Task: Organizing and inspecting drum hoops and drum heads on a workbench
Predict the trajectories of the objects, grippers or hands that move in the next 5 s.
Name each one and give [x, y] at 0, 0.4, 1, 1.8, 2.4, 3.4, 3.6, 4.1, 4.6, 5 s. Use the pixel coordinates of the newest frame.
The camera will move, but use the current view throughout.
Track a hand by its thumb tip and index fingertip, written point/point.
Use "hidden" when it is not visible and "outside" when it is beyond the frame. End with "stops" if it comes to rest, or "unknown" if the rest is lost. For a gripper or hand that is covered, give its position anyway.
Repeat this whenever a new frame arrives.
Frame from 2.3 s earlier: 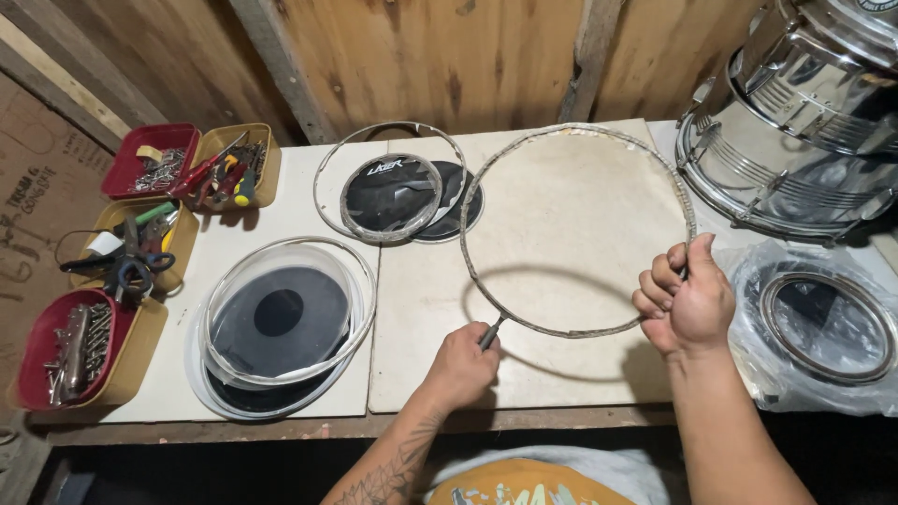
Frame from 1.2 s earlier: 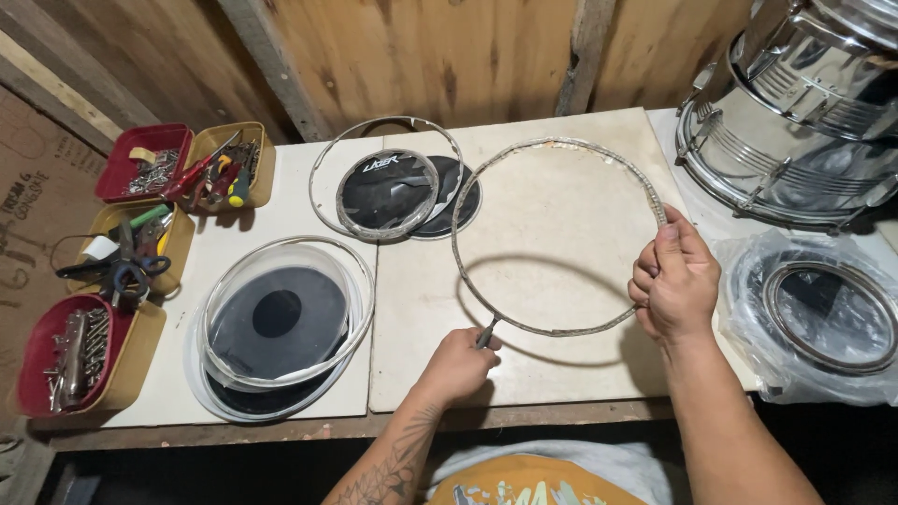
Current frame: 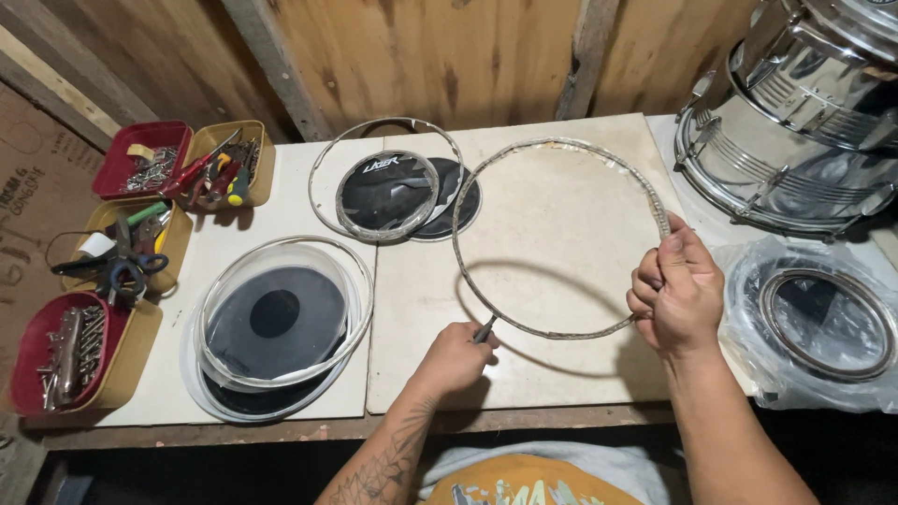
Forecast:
large worn metal drum hoop: [563, 238] [564, 239] [555, 247] [573, 235] [574, 228] [560, 244] [561, 244] [582, 238] [579, 236] [565, 245]
right hand: [676, 235]/[666, 215] [680, 239]/[669, 218] [668, 252]/[657, 229] [687, 224]/[682, 210] [695, 211]/[671, 211] [679, 241]/[655, 234] [677, 242]/[651, 235] [712, 229]/[683, 223] [708, 236]/[681, 231] [681, 251]/[658, 243]

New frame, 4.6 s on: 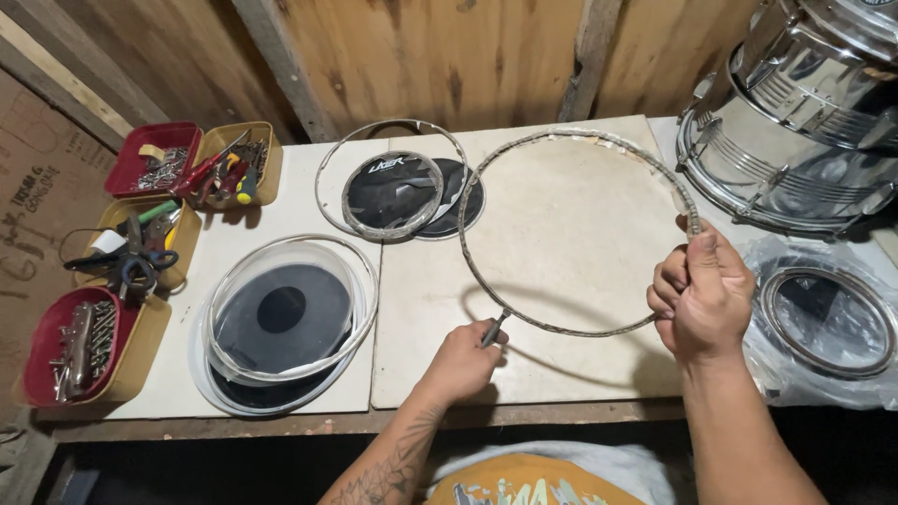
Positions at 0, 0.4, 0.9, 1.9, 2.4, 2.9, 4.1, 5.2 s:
left hand: [490, 350]/[506, 345] [491, 349]/[504, 348] [491, 342]/[495, 349] [497, 349]/[512, 349] [502, 348]/[506, 357] [498, 347]/[492, 360] [494, 352]/[503, 346] [482, 346]/[482, 353]
right hand: [705, 230]/[680, 226] [679, 245]/[657, 238] [686, 242]/[656, 227] [695, 233]/[668, 225] [682, 246]/[655, 230] [697, 232]/[673, 224] [694, 229]/[673, 224] [690, 226]/[668, 219]

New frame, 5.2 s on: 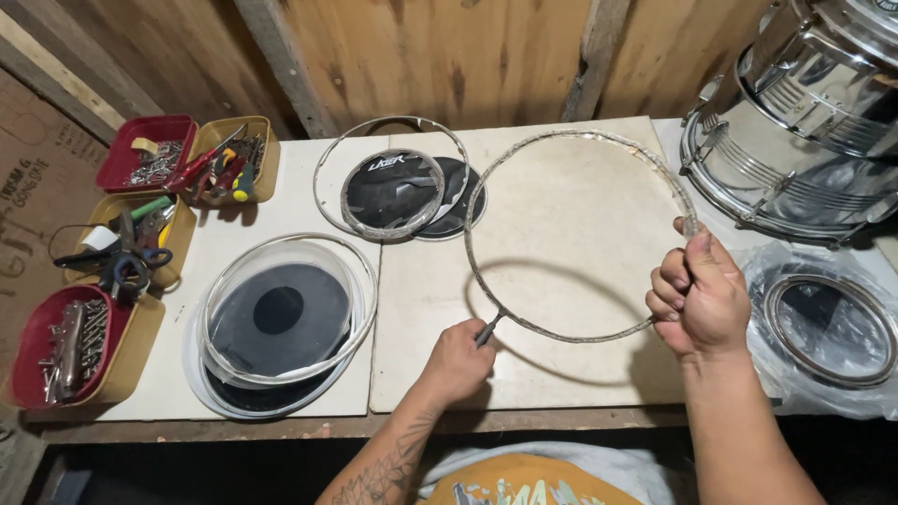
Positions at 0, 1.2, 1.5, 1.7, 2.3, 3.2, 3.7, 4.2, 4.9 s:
large worn metal drum hoop: [581, 236] [558, 252] [560, 251] [582, 239] [592, 232] [574, 245] [574, 251] [575, 252] [585, 247]
left hand: [483, 348]/[483, 356] [496, 352]/[500, 356] [484, 349]/[486, 358] [484, 353]/[480, 361] [491, 360]/[508, 352] [485, 360]/[502, 357] [503, 357]/[513, 353] [503, 348]/[500, 358] [499, 355]/[497, 363]
right hand: [700, 232]/[677, 224] [667, 273]/[642, 251] [677, 272]/[651, 251] [703, 250]/[678, 240] [715, 246]/[693, 237] [689, 269]/[668, 252] [688, 288]/[662, 262] [690, 284]/[666, 262] [706, 261]/[680, 249]

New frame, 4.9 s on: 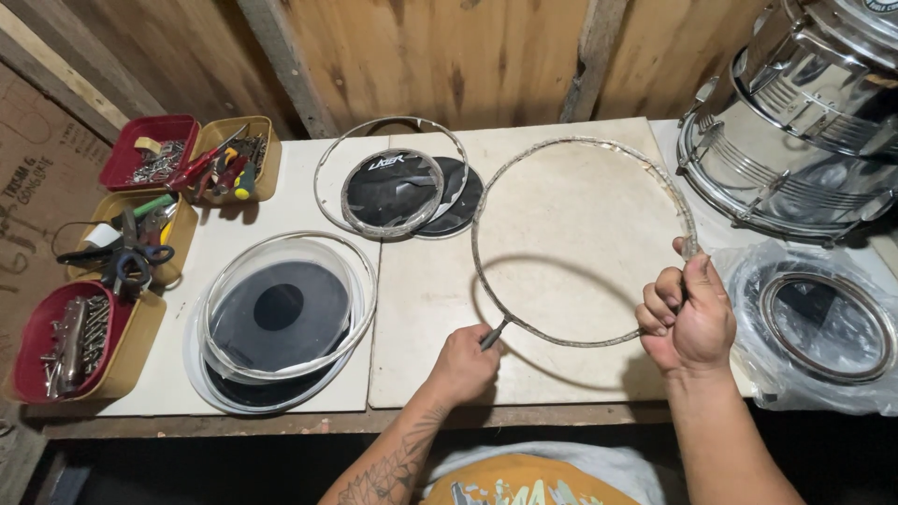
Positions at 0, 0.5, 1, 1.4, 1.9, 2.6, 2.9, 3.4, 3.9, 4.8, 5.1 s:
large worn metal drum hoop: [584, 241] [583, 241] [566, 248] [565, 248] [582, 233] [595, 237] [586, 238] [579, 240] [569, 239] [562, 220] [562, 223]
left hand: [498, 349]/[496, 358] [497, 358]/[508, 355] [509, 352]/[509, 359] [508, 346]/[503, 359] [498, 347]/[499, 357] [501, 359]/[509, 354] [505, 362]/[514, 352] [504, 360]/[516, 352] [507, 352]/[516, 347] [491, 350]/[503, 341] [494, 351]/[506, 345]
right hand: [703, 255]/[677, 243] [697, 262]/[673, 245] [672, 275]/[648, 257] [672, 280]/[650, 260] [702, 253]/[676, 238] [685, 255]/[671, 254] [689, 259]/[674, 257] [683, 268]/[664, 267] [669, 270]/[651, 270] [673, 200]/[658, 186] [671, 205]/[657, 192]

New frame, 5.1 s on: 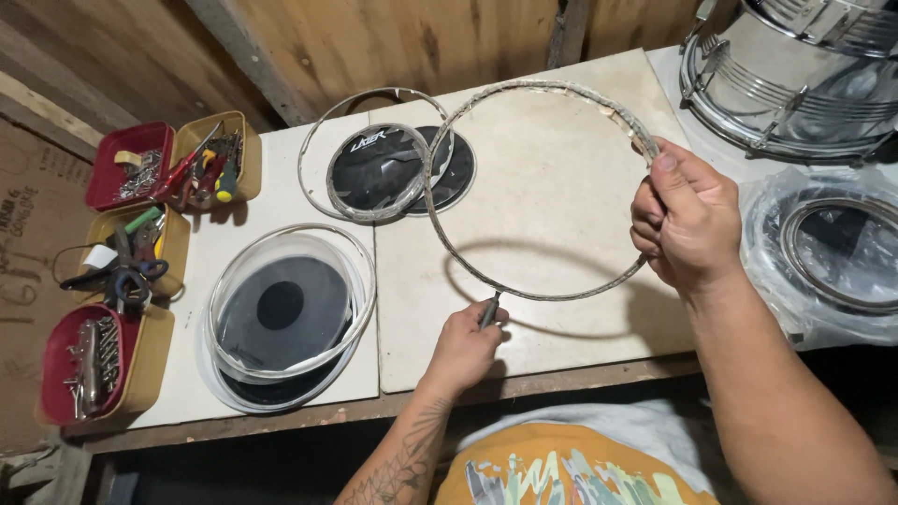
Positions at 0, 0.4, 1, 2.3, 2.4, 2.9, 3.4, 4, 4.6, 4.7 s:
large worn metal drum hoop: [544, 189] [546, 197] [543, 207] [549, 206] [548, 207] [549, 206] [547, 210] [562, 199] [571, 192] [567, 194]
right hand: [660, 155]/[645, 141] [661, 168]/[644, 157] [660, 196]/[645, 174] [672, 201]/[659, 181] [669, 204]/[655, 180] [668, 203]/[647, 182] [667, 208]/[652, 185] [686, 174]/[664, 172] [699, 159]/[682, 170] [698, 168]/[669, 164]

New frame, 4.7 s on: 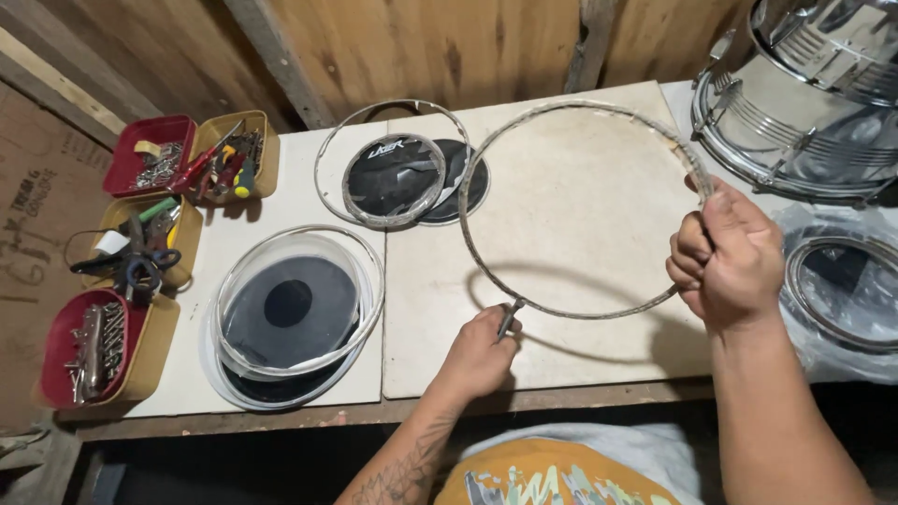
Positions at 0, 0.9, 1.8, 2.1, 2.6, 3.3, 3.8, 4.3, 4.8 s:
large worn metal drum hoop: [586, 209] [580, 214] [579, 216] [579, 218] [571, 225] [559, 232] [558, 235] [573, 228] [551, 242]
left hand: [506, 340]/[515, 335] [502, 340]/[513, 338] [496, 338]/[498, 349] [500, 338]/[511, 338] [505, 345]/[512, 344] [502, 333]/[506, 342] [496, 332]/[491, 343] [503, 337]/[501, 349] [499, 336]/[506, 345]
right hand: [717, 193]/[689, 188] [708, 204]/[693, 188] [698, 193]/[682, 189] [699, 203]/[692, 195] [685, 214]/[673, 205] [668, 241]/[656, 215] [668, 245]/[655, 221] [684, 226]/[670, 213] [652, 262]/[641, 231]

